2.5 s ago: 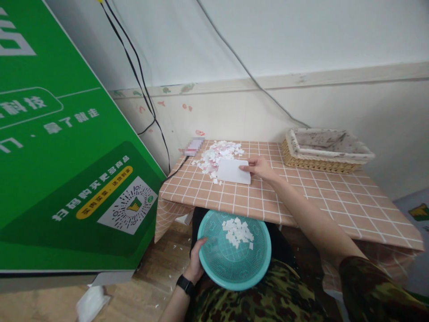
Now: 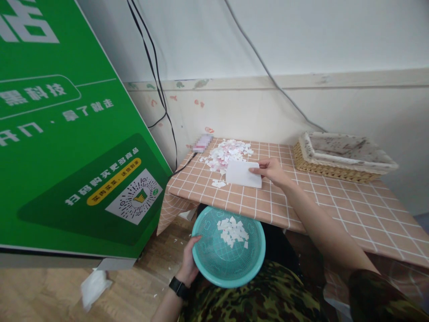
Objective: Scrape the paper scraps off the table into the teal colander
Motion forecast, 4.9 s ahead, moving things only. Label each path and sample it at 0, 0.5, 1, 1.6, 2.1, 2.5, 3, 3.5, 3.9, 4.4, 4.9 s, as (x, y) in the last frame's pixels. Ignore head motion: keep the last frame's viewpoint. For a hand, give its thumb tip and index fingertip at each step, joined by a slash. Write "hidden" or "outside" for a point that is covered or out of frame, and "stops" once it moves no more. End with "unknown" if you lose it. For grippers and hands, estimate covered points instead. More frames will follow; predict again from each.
teal plastic colander: (229, 246) (228, 246) (229, 247) (228, 245) (218, 241) (214, 240) (211, 239) (212, 239) (213, 240) (216, 242) (229, 251)
white plastic scraper: (243, 174) (240, 175) (240, 173) (237, 177) (238, 177) (232, 182) (230, 174) (222, 190) (240, 169) (249, 167) (245, 171)
left hand: (200, 237)/(204, 237) (201, 236)/(205, 237) (201, 237)/(205, 237) (199, 235)/(203, 235) (191, 231)/(194, 231) (187, 229)/(191, 227) (184, 228)/(188, 226) (184, 227)/(189, 226) (186, 228)/(191, 227) (190, 230)/(194, 229) (200, 234)/(203, 235)
right hand: (251, 170)/(251, 170) (249, 172)/(248, 171) (248, 170)/(247, 169) (246, 174)/(245, 174) (248, 176)/(246, 175) (242, 181)/(241, 182) (240, 173)/(238, 174) (233, 189)/(231, 191) (250, 168)/(250, 167) (258, 165)/(258, 164) (256, 170)/(254, 170)

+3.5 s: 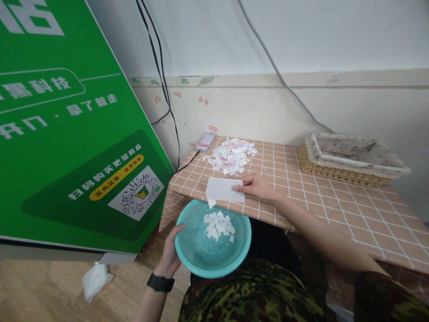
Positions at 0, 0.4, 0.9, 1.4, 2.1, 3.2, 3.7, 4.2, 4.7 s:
teal plastic colander: (213, 239) (215, 239) (217, 242) (230, 251) (237, 254) stops
white plastic scraper: (225, 190) (243, 169) (253, 167) (249, 171) (238, 169) (235, 169) (234, 168) (231, 168) (233, 177)
left hand: (186, 226)/(190, 224) (188, 227)/(192, 226) (192, 229)/(195, 228) (201, 233)/(205, 234) (207, 238)/(213, 239) stops
right hand: (236, 189)/(234, 191) (255, 168)/(254, 167) (263, 165)/(262, 164) (260, 171)/(259, 170) (247, 169)/(244, 171) (243, 168)/(244, 171) (242, 167)/(243, 171) (239, 167)/(241, 171) (243, 175)/(242, 175)

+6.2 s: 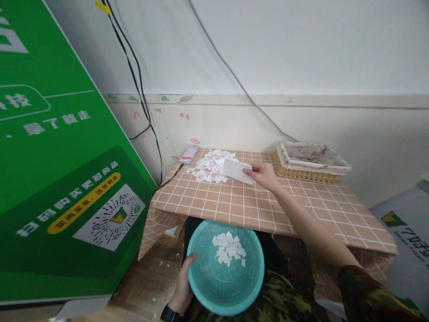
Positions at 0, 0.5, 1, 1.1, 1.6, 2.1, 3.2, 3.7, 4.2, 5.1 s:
white plastic scraper: (238, 171) (237, 175) (244, 174) (243, 173) (240, 176) (235, 173) (237, 175) (239, 177) (240, 178) (228, 180)
right hand: (246, 170)/(247, 174) (245, 172)/(248, 176) (250, 171)/(252, 173) (250, 171)/(251, 173) (247, 172)/(248, 173) (242, 172)/(242, 173) (244, 173)/(244, 173) (246, 174)/(246, 173) (247, 175)/(247, 175) (236, 178)/(236, 179)

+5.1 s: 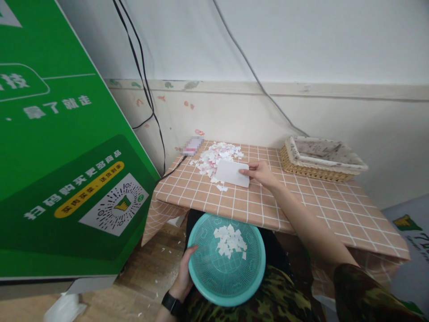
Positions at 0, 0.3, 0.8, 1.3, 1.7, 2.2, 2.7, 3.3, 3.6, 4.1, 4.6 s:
teal plastic colander: (227, 259) (227, 259) (227, 259) (227, 259) (226, 259) (226, 258) (226, 259) (226, 259) (226, 259) (224, 257) (216, 258)
white plastic scraper: (233, 174) (229, 175) (227, 179) (238, 177) (233, 175) (232, 175) (229, 178) (237, 174) (231, 178) (240, 175) (241, 180)
left hand: (198, 246)/(204, 245) (198, 246)/(204, 245) (197, 246)/(203, 246) (197, 246)/(203, 245) (197, 246)/(203, 245) (198, 246)/(203, 246) (197, 246)/(203, 246) (197, 246)/(203, 245) (197, 247)/(203, 245) (195, 246)/(200, 246) (185, 245)/(188, 245)
right hand: (242, 172)/(241, 173) (240, 173)/(238, 175) (239, 177)/(238, 178) (247, 173)/(246, 174) (245, 175)/(244, 175) (243, 174)/(242, 173) (240, 176)/(239, 177) (244, 172)/(244, 171) (242, 176)/(241, 176) (251, 176)/(250, 175) (251, 181)/(245, 171)

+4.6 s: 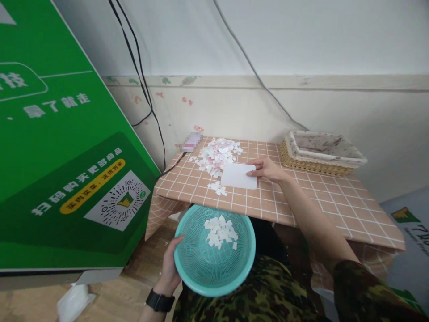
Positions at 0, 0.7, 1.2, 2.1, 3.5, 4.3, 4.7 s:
teal plastic colander: (214, 250) (214, 248) (209, 246) (206, 246) (212, 251) stops
white plastic scraper: (239, 175) (228, 188) (234, 177) (225, 176) (231, 169) stops
left hand: (185, 238)/(188, 238) (186, 238)/(190, 234) (181, 236)/(183, 235) (178, 235)/(180, 234) (184, 236)/(187, 236) stops
right hand: (249, 176)/(243, 167) (239, 184)/(231, 177) (243, 175)/(238, 167) (235, 175)/(231, 166) (240, 167)/(238, 159) stops

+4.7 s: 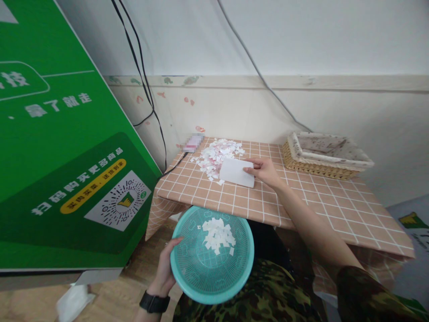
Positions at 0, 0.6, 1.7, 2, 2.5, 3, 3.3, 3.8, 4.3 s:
teal plastic colander: (212, 254) (212, 254) (212, 254) (211, 251) (209, 248) (209, 247) (209, 248) (217, 252) (227, 253)
white plastic scraper: (237, 172) (232, 173) (228, 176) (226, 179) (228, 178) (229, 175) (260, 155) (269, 157) (260, 170)
left hand: (184, 239)/(186, 238) (183, 239)/(187, 237) (183, 239)/(185, 239) (182, 238)/(185, 237) (180, 236)/(183, 235) (180, 236)/(183, 235) (181, 236)/(184, 234) (191, 239)/(194, 237) (200, 238)/(204, 237)
right hand: (246, 169)/(244, 161) (240, 170)/(239, 161) (236, 173)/(233, 165) (236, 175)/(232, 167) (237, 177)/(233, 167) (243, 172)/(239, 162) (272, 154)/(272, 147) (277, 160)/(275, 155) (270, 170)/(265, 169)

